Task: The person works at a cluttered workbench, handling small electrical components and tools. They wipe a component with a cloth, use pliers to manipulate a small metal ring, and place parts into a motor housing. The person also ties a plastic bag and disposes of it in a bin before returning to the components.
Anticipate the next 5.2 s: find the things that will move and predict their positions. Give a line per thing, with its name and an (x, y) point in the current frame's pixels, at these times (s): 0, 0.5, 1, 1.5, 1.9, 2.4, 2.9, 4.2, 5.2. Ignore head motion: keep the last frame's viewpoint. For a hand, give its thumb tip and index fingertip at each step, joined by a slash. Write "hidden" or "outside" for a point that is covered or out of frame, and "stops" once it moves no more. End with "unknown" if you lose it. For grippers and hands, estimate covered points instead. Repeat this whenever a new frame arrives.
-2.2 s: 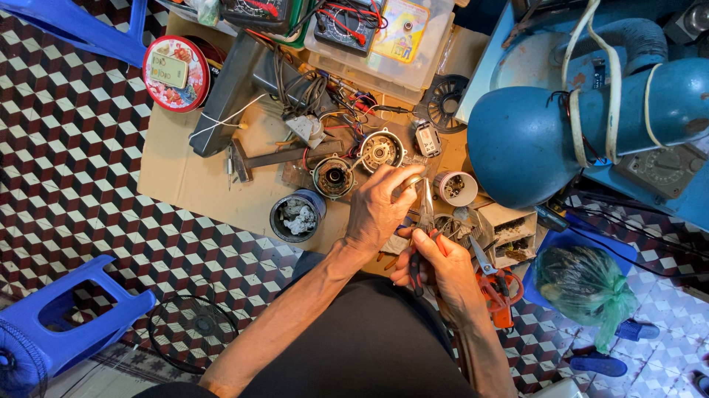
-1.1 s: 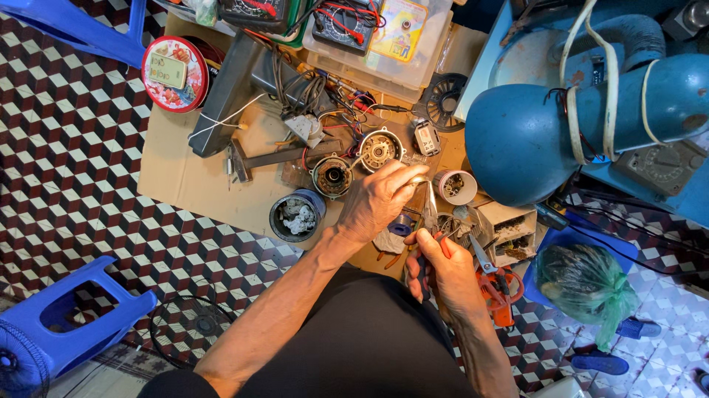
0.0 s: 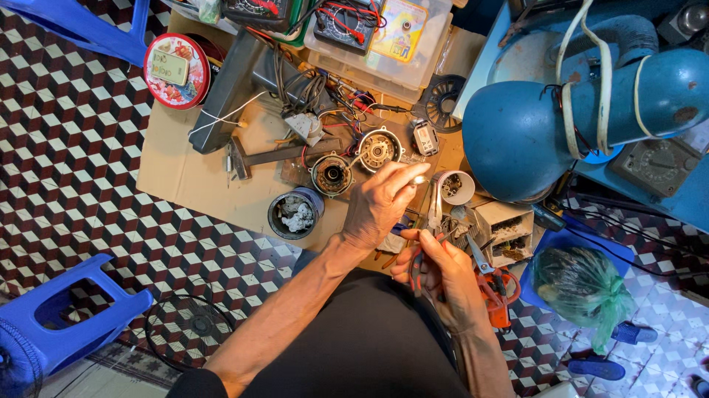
red-handled needle-nose pliers: (431, 230) (418, 230) (363, 219) (364, 239) (365, 224) stops
shiny metal retaining ring: (419, 179) (370, 188) (331, 210) (371, 212) (418, 229) (401, 243) (412, 241) (392, 170) (393, 192)
round silver motor housing: (378, 150) (378, 150) (378, 150) (378, 150) (378, 150) (378, 150) (378, 150) (378, 157) (383, 164)
small metal bushing: hidden hidden hidden hidden (360, 221) hidden hidden (403, 76) (403, 76)
left hand: (415, 185)/(425, 166) (367, 188)/(369, 181) (329, 211)/(330, 203) (362, 213)/(368, 223) (376, 206)/(387, 213) (383, 169)/(383, 169) (405, 76)/(405, 59) (368, 159)/(366, 149) (372, 163)/(370, 145)
right hand: (430, 233)/(405, 235) (422, 224)/(410, 249) (360, 236)/(371, 217) (373, 228)/(380, 208) (419, 235)/(417, 224) (406, 248)/(401, 238) (418, 244)/(410, 236) (384, 174)/(397, 166) (398, 195)/(402, 188)

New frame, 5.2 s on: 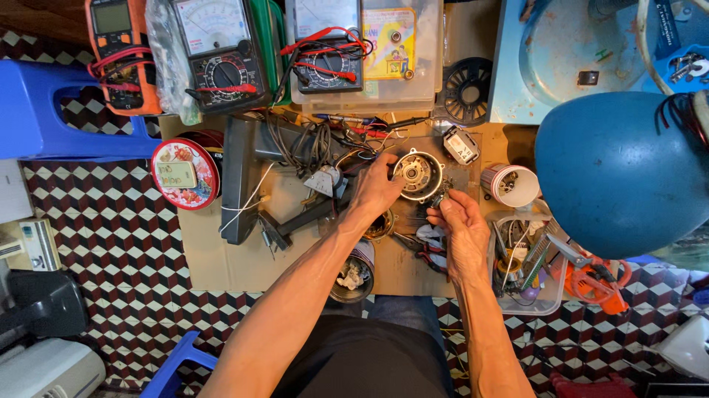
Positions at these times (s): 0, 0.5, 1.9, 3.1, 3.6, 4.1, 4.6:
right hand: (446, 203)/(447, 192) (444, 194)/(447, 184) (415, 183)/(421, 168) (415, 185)/(421, 170) (416, 189)/(420, 170) (461, 191)/(468, 178) (434, 200)/(430, 191)

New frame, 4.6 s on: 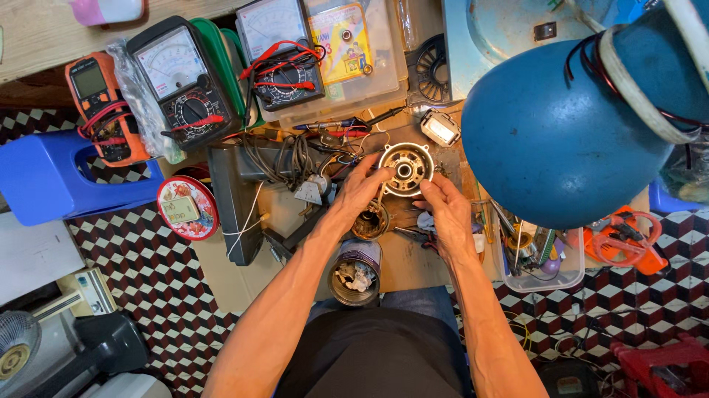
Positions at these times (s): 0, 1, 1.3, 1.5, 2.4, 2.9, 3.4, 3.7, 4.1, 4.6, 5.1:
shiny metal retaining ring: hidden hidden hidden hidden hidden hidden (453, 189) (447, 192) (450, 203) (481, 225) (436, 191)
small metal bushing: (367, 70) (367, 70) (367, 70) (367, 70) (367, 70) (367, 70) (367, 70) (367, 70) (367, 62) (385, 118) (381, 219)
left hand: (389, 171)/(385, 155) (412, 173)/(373, 149) (412, 174)/(386, 151) (408, 173)/(392, 153) (397, 175)/(390, 147) (397, 170)/(388, 146) (382, 167)/(371, 151) (365, 96)/(354, 74) (373, 69)/(360, 45) (390, 123)/(380, 112) (384, 226)/(381, 214)
right hand: (424, 182)/(421, 174) (425, 182)/(424, 172) (431, 185)/(424, 173) (429, 185)/(426, 171) (403, 177)/(409, 162) (405, 175)/(409, 164) (453, 192)/(455, 183) (458, 200)/(446, 191) (463, 207)/(455, 189) (498, 214)/(477, 209) (425, 194)/(434, 189)

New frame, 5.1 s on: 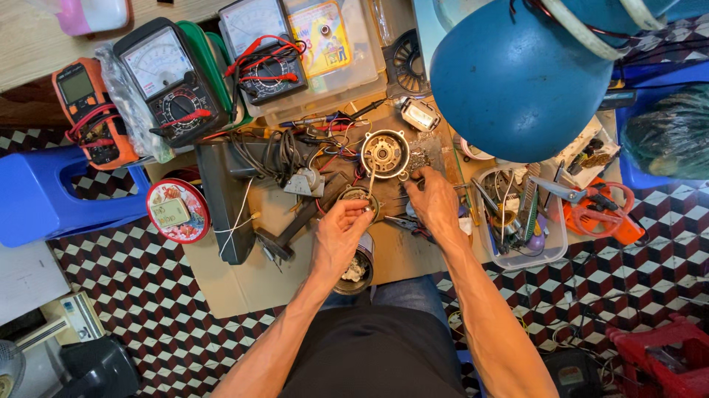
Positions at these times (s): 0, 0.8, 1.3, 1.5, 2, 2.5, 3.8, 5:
shiny metal retaining ring: (418, 181) (425, 191) (431, 188) (431, 194) (436, 189) (450, 206) (452, 208) (476, 224)
left hand: (369, 215)/(366, 205) (372, 224)/(368, 214) (366, 222)/(368, 212) (368, 215)/(375, 208) (363, 206)/(361, 191) (381, 149)/(382, 150) (372, 157)/(382, 152) (402, 256)/(414, 236)
right hand: (407, 184)/(416, 180) (414, 190)/(421, 176) (414, 183)/(425, 169) (410, 189)/(418, 179) (416, 181)/(426, 168) (430, 196)/(442, 184) (435, 197)/(447, 186) (482, 202)/(473, 208)

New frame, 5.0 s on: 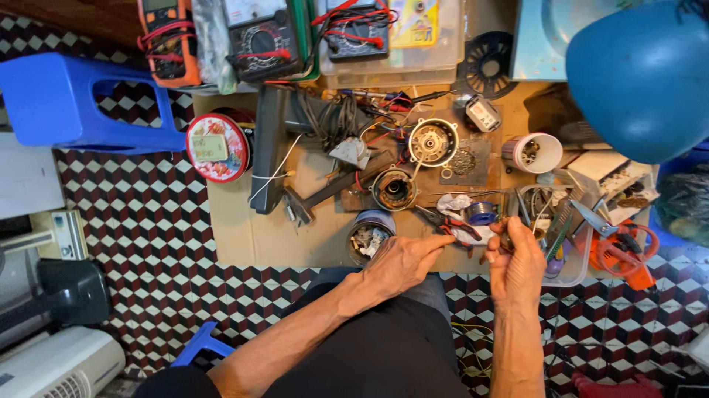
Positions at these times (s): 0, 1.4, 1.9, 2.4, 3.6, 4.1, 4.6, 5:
shiny metal retaining ring: (506, 240) (581, 241) (595, 243) (595, 248) (570, 244) hidden hidden hidden
crumpled white cloth: (453, 203) (453, 203) (453, 203) (453, 203) (441, 218) (430, 210) (423, 209) (429, 208)
tin can of used wipes: (371, 238) (344, 241) stops
left hand: (433, 251)/(450, 235) (327, 232)/(315, 214) (418, 239)/(417, 225) (449, 206)/(444, 199) (439, 217)/(434, 205) (433, 200)/(438, 201) (426, 199)/(432, 202) (430, 207)/(435, 211)
right hand: (519, 221)/(507, 224) (593, 218)/(580, 215) (602, 222)/(590, 220) (599, 230)/(586, 229) (572, 224)/(561, 224) (467, 227)/(462, 223) (453, 213)/(456, 210) (441, 209)/(441, 215)

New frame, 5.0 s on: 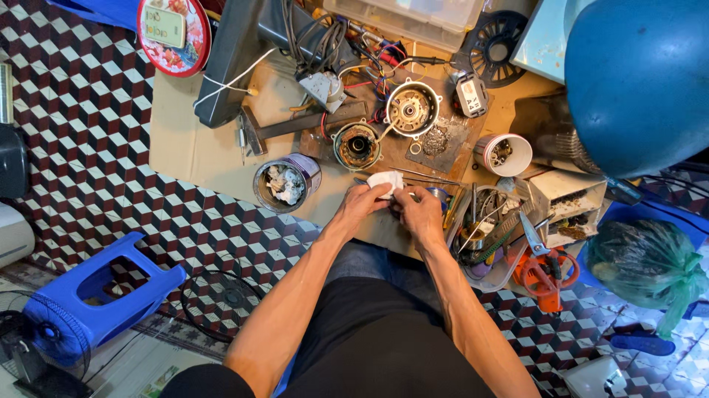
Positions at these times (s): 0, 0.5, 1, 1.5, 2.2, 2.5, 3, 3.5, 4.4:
crumpled white cloth: (384, 182) (378, 180) (379, 174) (429, 194) stops
dark flat washer: (391, 192) (392, 195) (393, 192) (415, 195) (381, 156) hidden hidden hidden hidden
left hand: (388, 183)/(392, 190) (381, 180)/(389, 179) (377, 173)/(385, 172) (370, 189)/(366, 181) (373, 158)/(383, 149) (417, 109)/(420, 101) (413, 109)/(416, 107) (409, 113)/(407, 117) (405, 123)/(402, 123)
right hand: (398, 189)/(397, 195) (400, 187)/(392, 191) (403, 195)/(397, 194) (425, 207)/(420, 204) (442, 220)/(434, 218) (434, 232)/(430, 225) (445, 203)/(446, 189) (445, 197)/(444, 186) (450, 192)/(444, 185)

